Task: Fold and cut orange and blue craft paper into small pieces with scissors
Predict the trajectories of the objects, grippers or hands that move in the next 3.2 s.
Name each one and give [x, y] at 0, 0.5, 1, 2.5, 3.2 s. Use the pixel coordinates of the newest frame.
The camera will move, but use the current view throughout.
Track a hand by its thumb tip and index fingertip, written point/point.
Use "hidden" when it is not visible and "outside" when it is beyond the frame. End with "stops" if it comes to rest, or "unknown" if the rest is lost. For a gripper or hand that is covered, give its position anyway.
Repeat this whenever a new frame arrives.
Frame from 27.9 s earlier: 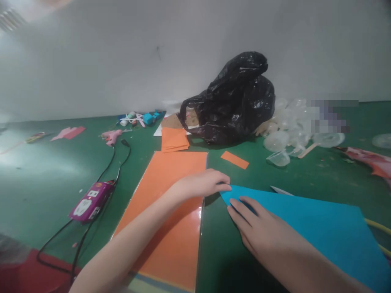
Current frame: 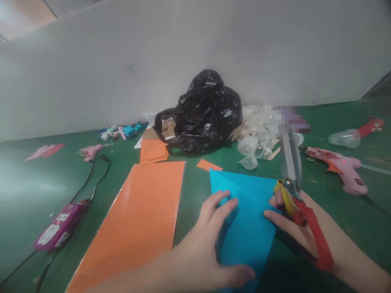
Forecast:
blue craft paper sheet: [244, 224] [248, 216] [247, 220] [246, 218] [242, 224]
scissors with red and yellow handles: [294, 198] [287, 207] [313, 183] [304, 189] [320, 185]
left hand: [250, 283]/[236, 201] [233, 266]/[251, 223] [200, 207]/[220, 193] outside/[253, 245] [221, 271]/[232, 218]
right hand: [264, 208]/[276, 208] [259, 212]/[273, 211] [276, 197]/[281, 197] [314, 199]/[307, 187] [281, 204]/[262, 184]

